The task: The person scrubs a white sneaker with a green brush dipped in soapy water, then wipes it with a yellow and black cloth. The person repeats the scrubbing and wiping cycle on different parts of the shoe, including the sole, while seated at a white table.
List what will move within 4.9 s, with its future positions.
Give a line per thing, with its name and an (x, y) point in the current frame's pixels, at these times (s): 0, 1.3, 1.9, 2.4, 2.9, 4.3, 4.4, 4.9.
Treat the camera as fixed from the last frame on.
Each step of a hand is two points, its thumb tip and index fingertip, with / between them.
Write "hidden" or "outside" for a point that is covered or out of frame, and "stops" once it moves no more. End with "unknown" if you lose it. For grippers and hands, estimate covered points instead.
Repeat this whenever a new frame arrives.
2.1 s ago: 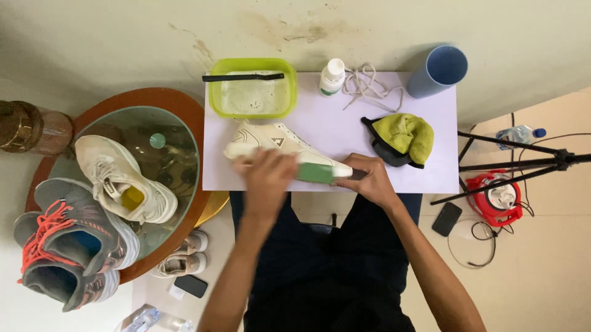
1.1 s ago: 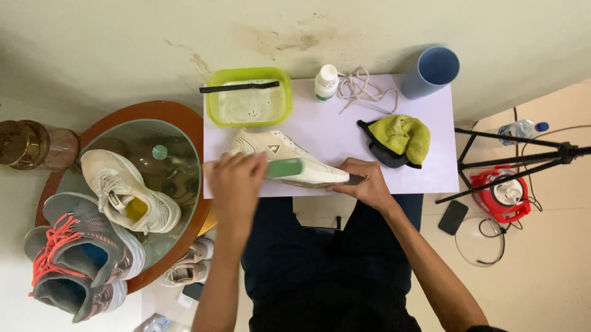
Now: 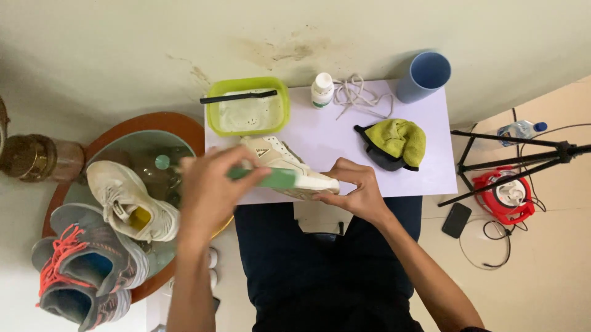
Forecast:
white unlaced sneaker: (284, 166) (275, 158) (276, 154) (274, 158) (285, 161) stops
green scrub brush: (270, 177) (310, 190) (301, 186) (310, 191) (298, 173) (278, 168) (299, 186) (277, 170)
left hand: (274, 174)/(260, 170) (308, 169)/(285, 185) (296, 167)/(280, 180) (304, 167)/(283, 188) (287, 158)/(280, 173) (260, 158)/(257, 175) (282, 170)/(274, 193) (258, 171)/(259, 181)
right hand: (312, 195)/(317, 184) (308, 200)/(316, 197) (312, 200)/(321, 197) (316, 205)/(328, 203) (328, 188)/(338, 189) stops

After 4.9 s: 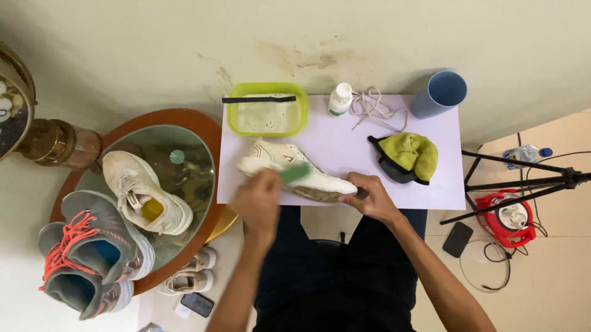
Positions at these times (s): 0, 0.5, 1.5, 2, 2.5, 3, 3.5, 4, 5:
white unlaced sneaker: (295, 168) (292, 173) (295, 171) (295, 163) (314, 172) (311, 175) (309, 179) (318, 184) (312, 182)
green scrub brush: (291, 174) (313, 195) (302, 184) (329, 197) (291, 177) (308, 188) (331, 203) (294, 192) (305, 190)
left hand: (272, 173)/(273, 184) (297, 183)/(292, 198) (292, 176)/(289, 182) (324, 177)/(305, 189) (283, 159)/(265, 179) (294, 168)/(280, 189) (308, 177)/(293, 208) (274, 175)/(262, 197) (286, 165)/(269, 192)
right hand: (336, 197)/(347, 198) (335, 200)/(349, 200) (334, 201)/(345, 199) (319, 203)/(329, 201) (316, 199)/(324, 192) (315, 200)/(326, 196) (318, 204)/(328, 203) stops

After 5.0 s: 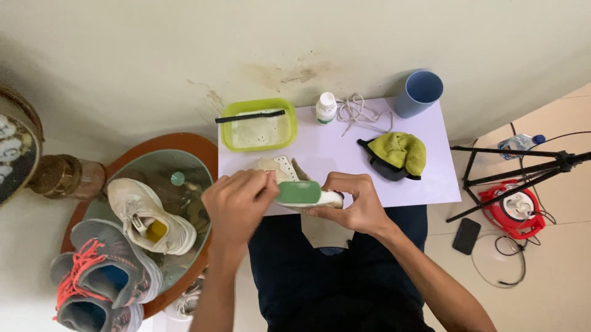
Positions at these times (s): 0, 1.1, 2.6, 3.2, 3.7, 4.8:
white unlaced sneaker: (292, 181) (302, 188) (300, 187) (300, 187) (300, 187) (305, 183)
green scrub brush: (293, 193) (301, 203) (244, 145) (242, 132) stops
yellow and black cloth: (395, 155) (395, 155) (380, 156) (391, 141) (316, 156) (244, 185)
left hand: (275, 172)/(262, 199) (281, 196)/(280, 218) (236, 157)/(236, 159) (244, 140)/(230, 129) (309, 169)/(285, 121) (253, 186)/(243, 177)
right hand: (310, 209)/(321, 205) (337, 215)/(350, 212) (382, 165)/(376, 150) (403, 133)/(394, 129) (333, 152)/(320, 142) (344, 214)/(334, 171)

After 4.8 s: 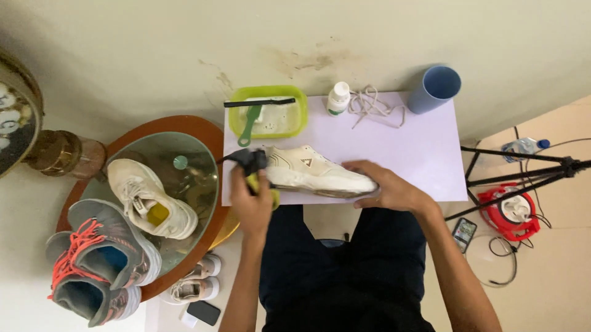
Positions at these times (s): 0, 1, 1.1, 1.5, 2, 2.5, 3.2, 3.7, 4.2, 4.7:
white unlaced sneaker: (316, 173) (303, 165) (299, 165) (294, 164) (294, 165) (328, 174) (327, 166) (336, 163) stops
yellow and black cloth: (253, 172) (336, 171) (343, 173) (338, 174) (364, 184) (282, 174) (303, 179) (310, 182) (316, 173) (328, 174)
left hand: (261, 173)/(251, 164) (341, 178)/(351, 164) (350, 180)/(359, 167) (334, 178)/(351, 162) (371, 175)/(384, 163) (265, 156)/(270, 142) (289, 167)/(295, 154) (267, 153)/(296, 182) (288, 162)/(313, 160) (325, 175)/(341, 177)
right hand: (352, 206)/(344, 162) (354, 202)/(349, 182) (354, 201)/(350, 184) (340, 193)/(336, 190) (335, 184)/(340, 187) (338, 197)/(336, 174) (370, 190)/(356, 169) (333, 228)/(312, 150) (320, 199)/(318, 143) (340, 200)/(323, 149)

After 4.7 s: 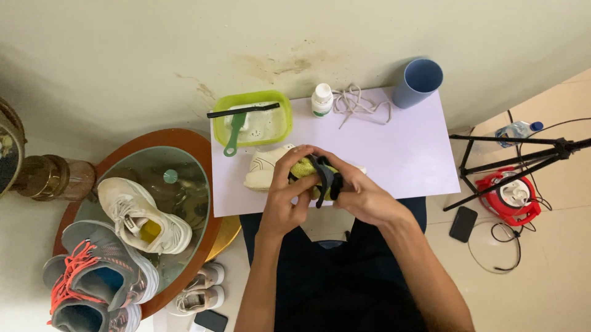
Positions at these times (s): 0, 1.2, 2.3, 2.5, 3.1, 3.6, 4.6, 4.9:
white unlaced sneaker: (272, 166) (305, 168) (305, 183) (305, 185) (305, 182) (322, 167) (334, 174) (336, 171)
green scrub brush: (235, 129) (242, 120) (236, 124) (237, 124) (228, 122) (268, 140) (305, 169) (315, 181)
yellow and black cloth: (315, 177) (398, 148) stops
left hand: (310, 179)/(326, 180) (240, 134)/(237, 128) (226, 138)/(229, 123) (224, 138)/(228, 122) (220, 139)/(220, 122) (255, 156)/(259, 138) (284, 150)/(269, 182) (287, 154)/(266, 189)
right hand: (327, 203)/(307, 153) (355, 183)/(351, 163) (354, 186)/(351, 173) (353, 190)/(350, 175) (352, 187)/(350, 173) (347, 188)/(355, 168) (312, 190)/(315, 170) (313, 188)/(316, 168)

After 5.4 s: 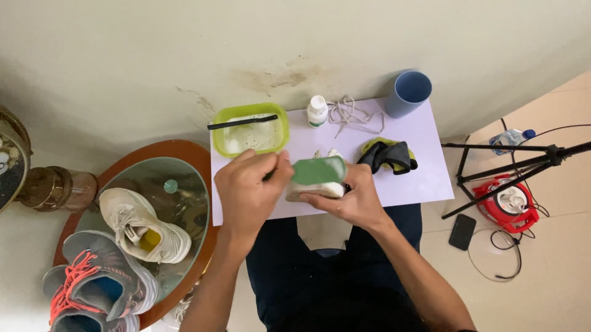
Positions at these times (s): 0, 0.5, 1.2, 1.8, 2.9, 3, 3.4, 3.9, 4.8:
white unlaced sneaker: (319, 184) (318, 180) (318, 178) (324, 175) (318, 181) (317, 165) (315, 168) (308, 184) (315, 184)
green scrub brush: (312, 171) (292, 162) (297, 162) (287, 167) (286, 175) (328, 191) (322, 188) (275, 172) (287, 185)
left hand: (281, 152)/(269, 190) (259, 141)/(247, 182) (271, 146)/(259, 180) (260, 150)/(250, 183) (269, 154)/(257, 173) (316, 164)/(298, 181) (305, 162)/(289, 183) (254, 139)/(242, 165) (262, 160)/(261, 192)
right hand: (307, 197)/(310, 178) (305, 188)/(309, 171) (311, 190)/(314, 173) (304, 189)/(311, 165) (292, 198)/(298, 180) (293, 198)/(298, 185) (293, 195)/(299, 182) (283, 199)/(300, 189) (287, 198)/(293, 176)

